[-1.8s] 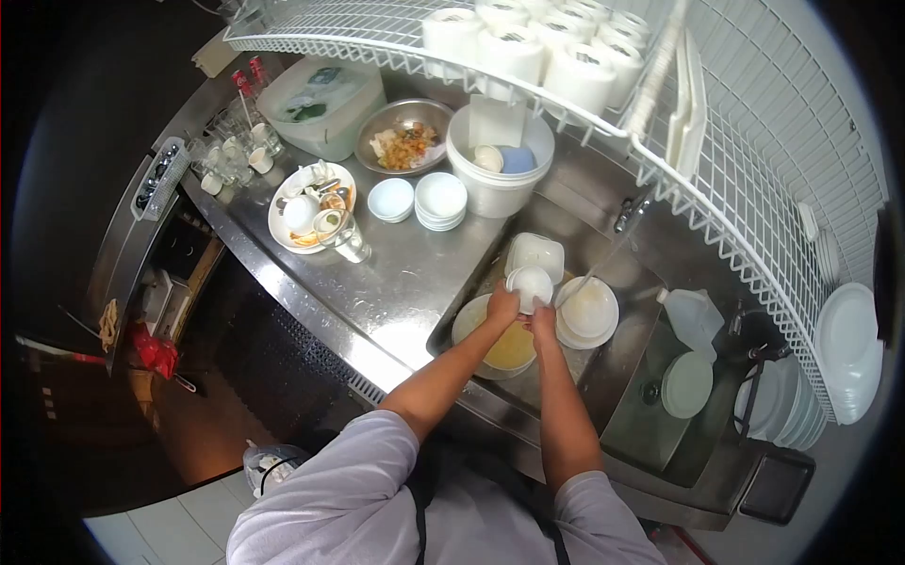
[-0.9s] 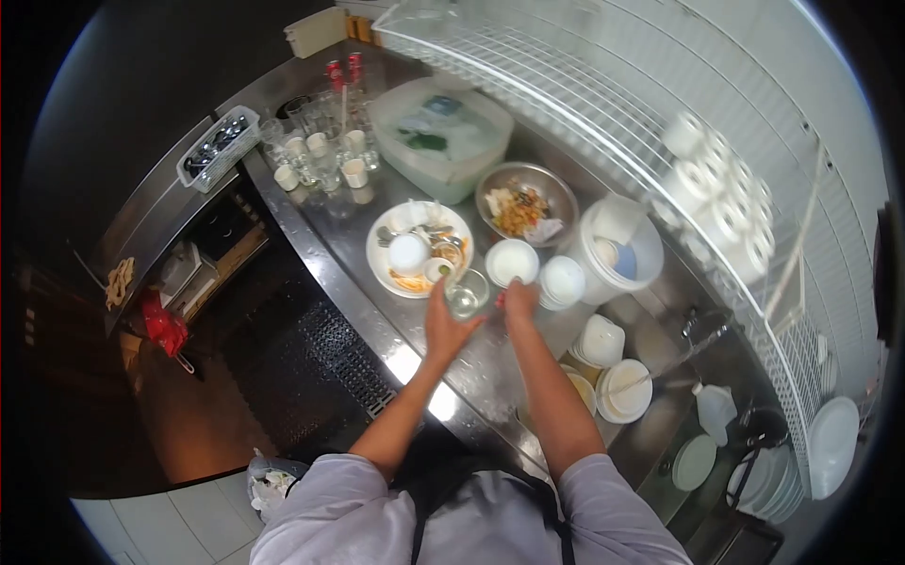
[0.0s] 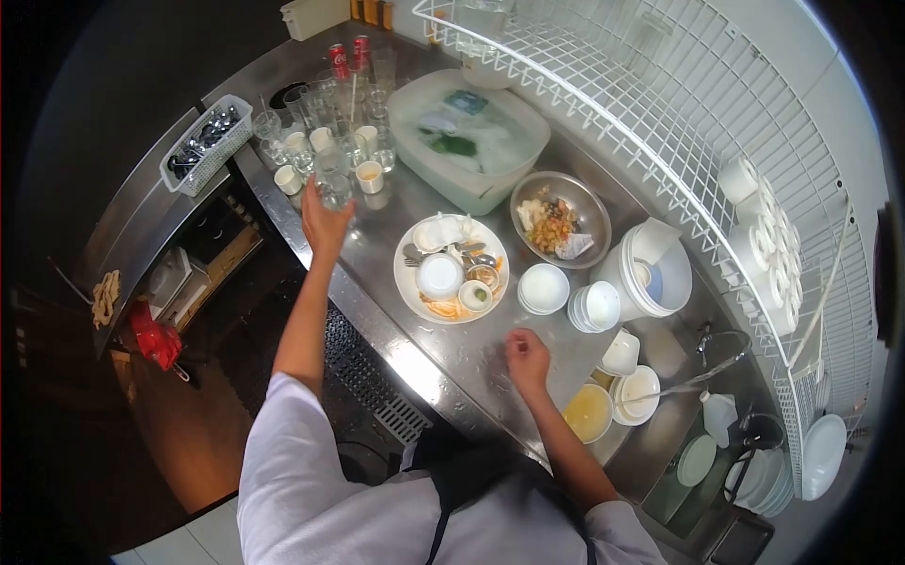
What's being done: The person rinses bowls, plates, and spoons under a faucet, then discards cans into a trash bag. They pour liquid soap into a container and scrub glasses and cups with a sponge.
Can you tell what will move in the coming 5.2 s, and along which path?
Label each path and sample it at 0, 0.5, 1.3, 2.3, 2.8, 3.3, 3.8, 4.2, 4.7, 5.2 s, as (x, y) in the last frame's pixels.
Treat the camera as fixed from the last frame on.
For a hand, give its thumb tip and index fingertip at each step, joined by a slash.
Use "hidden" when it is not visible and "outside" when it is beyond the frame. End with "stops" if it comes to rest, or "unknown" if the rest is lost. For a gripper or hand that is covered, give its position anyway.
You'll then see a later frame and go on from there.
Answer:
clear drinking glass: (334, 186) (335, 209) stops
small white bowl: (440, 274) (440, 274) (411, 252) (649, 398) (637, 383) (560, 281) (548, 284) stops
small white sauce cup: (484, 275) (484, 275) (484, 275) (484, 275) (484, 275) (484, 275) (449, 276) (420, 277) (440, 287) (432, 283)
small white sauce cup with brown residue: hidden hidden (446, 282) (446, 282) (446, 282) (446, 282) (446, 282) (446, 282) (455, 288) (464, 294)
left hand: (353, 202)/(313, 174) (379, 220)/(350, 191) (432, 261)/(416, 239) (475, 314)/(474, 318) (465, 315)/(455, 309) (437, 279)/(428, 270) (421, 237)/(416, 227) (411, 274)/(409, 263) (438, 285)/(435, 270) (428, 276)/(424, 263)
right hand: (508, 341)/(518, 332) (477, 290)/(488, 261) (491, 285)/(499, 275) (646, 405)/(646, 398) (631, 389)/(627, 391) (577, 289)/(583, 292) (498, 282)/(495, 264) (473, 292)/(473, 279) (486, 288)/(480, 260) (464, 308)/(472, 283)

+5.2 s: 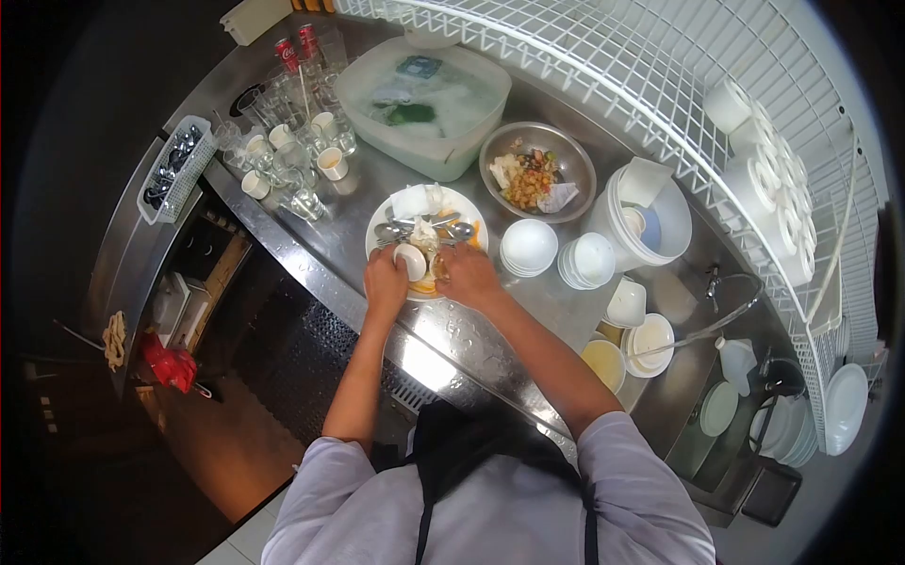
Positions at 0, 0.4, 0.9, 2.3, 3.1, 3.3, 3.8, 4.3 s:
small white sauce cup with brown residue: (441, 268) (445, 262) (617, 352) (660, 340) (667, 337) (667, 335) (669, 347) (680, 315)
left hand: (399, 256)/(394, 243) (388, 254)/(393, 241) (621, 331)/(628, 338) (658, 325)/(665, 327) (667, 315)/(672, 320) (671, 313)/(671, 321) (669, 332)/(663, 331) (633, 353)/(631, 335)
right hand: (442, 284)/(447, 256) (450, 286)/(463, 248) (619, 368)/(644, 333) (681, 332)/(670, 328) (692, 333)/(683, 334) (690, 331)/(682, 328) (684, 339)/(678, 333) (679, 309)/(681, 296)

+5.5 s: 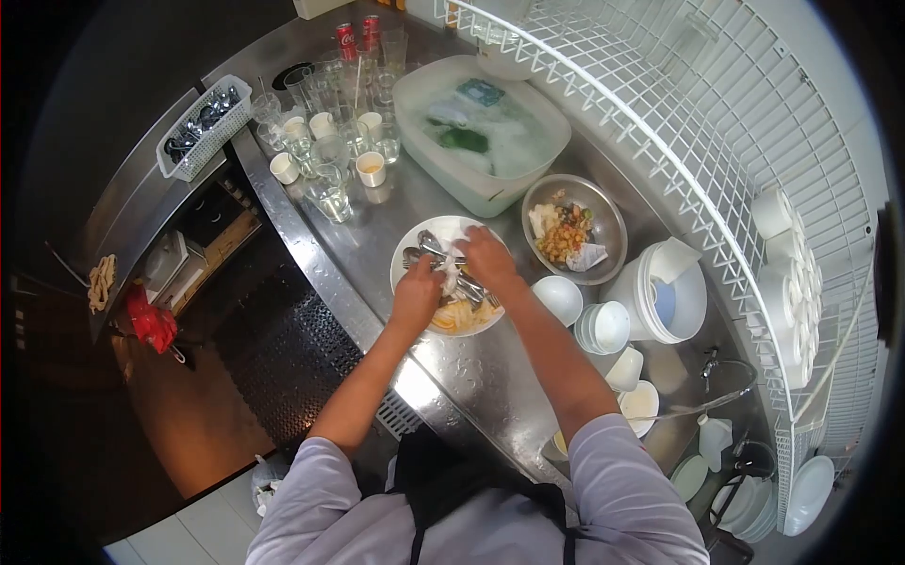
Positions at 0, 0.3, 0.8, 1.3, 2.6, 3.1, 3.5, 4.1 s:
folded white napkin: (455, 233) (527, 208) (580, 227) (580, 227) hidden hidden hidden hidden
crumpled white napkin: (447, 273) (441, 284) (539, 203) (555, 213) hidden hidden hidden hidden
bunch of metal spoons and forks: (450, 267) (450, 267) (442, 262) (438, 263) (639, 422) (658, 417) (652, 406) (639, 426)
left hand: (436, 290)/(443, 277) (430, 294)/(437, 284) (532, 221)/(537, 197) (419, 270)/(422, 269) (647, 391)/(648, 414) (684, 412)/(676, 420) (676, 407)/(663, 415) (656, 429)/(651, 430)
right hand: (468, 254)/(457, 247) (538, 231)/(534, 212) (455, 290)/(465, 258) (454, 285)/(463, 269) (710, 429)/(730, 425) (654, 466)/(664, 454) (688, 454)/(689, 448) (683, 410)/(669, 404)

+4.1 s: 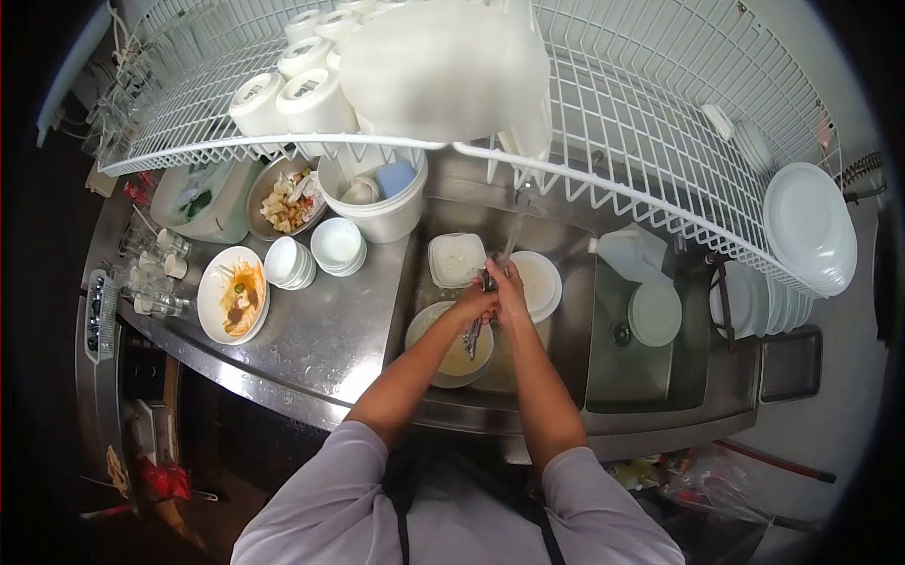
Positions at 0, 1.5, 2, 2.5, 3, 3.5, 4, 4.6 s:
bunch of metal spoons and forks: (482, 304) (480, 299) (452, 268) (182, 203) hidden hidden hidden hidden
left hand: (501, 296)/(498, 299) (492, 291)/(488, 292) (461, 283)/(456, 280) (194, 197)/(200, 204) (228, 205)/(226, 206) (203, 201)/(205, 199) (210, 307)/(205, 302) (209, 315)/(208, 312)
right hand: (498, 256)/(486, 261) (483, 269)/(483, 269) (480, 278)/(466, 274) (432, 375)/(431, 369) (387, 383)/(388, 377) (320, 366)/(324, 361) (218, 292)/(211, 272) (240, 307)/(235, 304)

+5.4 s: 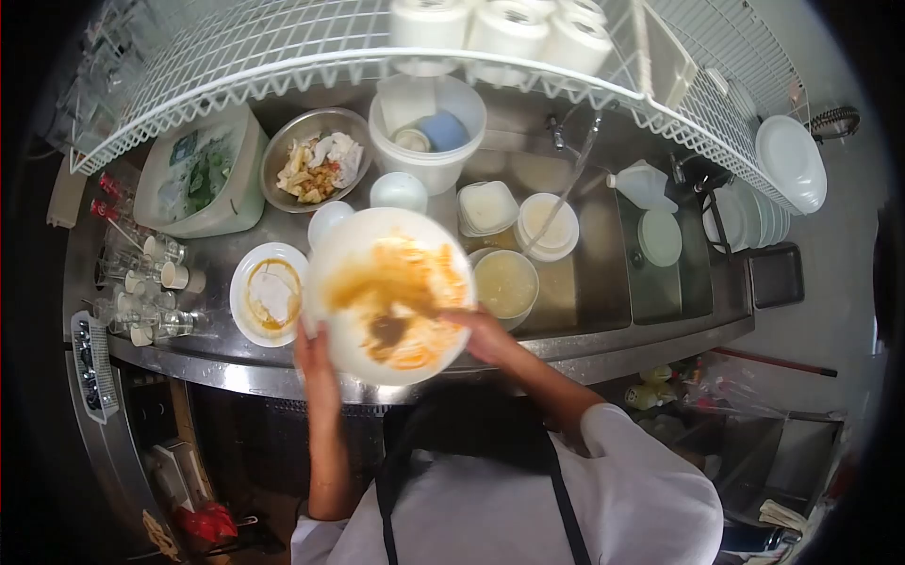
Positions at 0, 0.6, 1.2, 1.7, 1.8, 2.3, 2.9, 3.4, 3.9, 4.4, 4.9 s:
large white plate with orange sauce: (389, 295) (572, 232) (552, 255) (501, 279) (490, 289) stops
sauce-stained white napkin: (274, 291) (274, 291) (274, 291) (274, 291) (274, 291) (274, 291) (271, 286) (291, 158) (326, 147) stops
white plate with brown sauce ring: (271, 294) (271, 294) (271, 294) (271, 294) (271, 294) (271, 294) (271, 294) (271, 294) (277, 293) (404, 331) (567, 237)
left hand: (316, 322)/(307, 307) (471, 293)/(456, 289) (479, 290)/(463, 284) (476, 304)/(460, 295) (475, 302)/(459, 293) (497, 291)/(496, 285) (276, 291)/(265, 282) (270, 166)/(261, 162) (243, 308)/(235, 312) (337, 349)/(328, 337) (493, 224)/(501, 221)
right hand: (444, 314)/(432, 298) (595, 248)/(593, 241) (572, 250)/(568, 239) (532, 289)/(532, 301) (526, 297)/(528, 303) (532, 231)/(526, 229) (497, 270)/(494, 267) (461, 291)/(455, 292) (441, 307)/(436, 310) (449, 308)/(442, 277) (597, 246)/(604, 245)

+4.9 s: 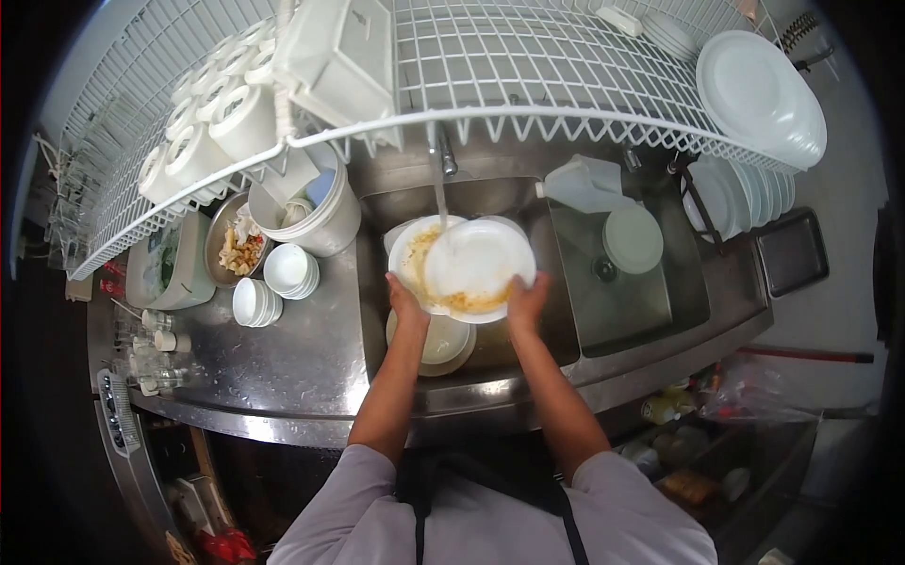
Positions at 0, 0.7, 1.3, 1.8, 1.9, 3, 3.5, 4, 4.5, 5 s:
white plate with brown sauce ring: (479, 270) (489, 246) (501, 248) (498, 244) (495, 244) (491, 250) stops
white plate: (421, 260) (444, 288) (482, 267) (488, 254) (488, 254) hidden hidden hidden hidden hidden
curved metal faucet: (441, 147) (441, 147) (441, 147) (441, 147) (441, 147) (430, 142) (416, 149) stops
left hand: (386, 273)/(405, 266) (424, 291)/(416, 282) (465, 263)/(474, 263) (435, 265)/(453, 261) (439, 264)/(449, 262) (318, 399)/(312, 393) stops
right hand: (514, 275)/(526, 272) (504, 260)/(498, 264) (510, 256)/(509, 264) (502, 255)/(502, 262) (496, 261)/(492, 269) (448, 199)/(445, 181) (464, 310)/(466, 304) (461, 308)/(463, 302) stops

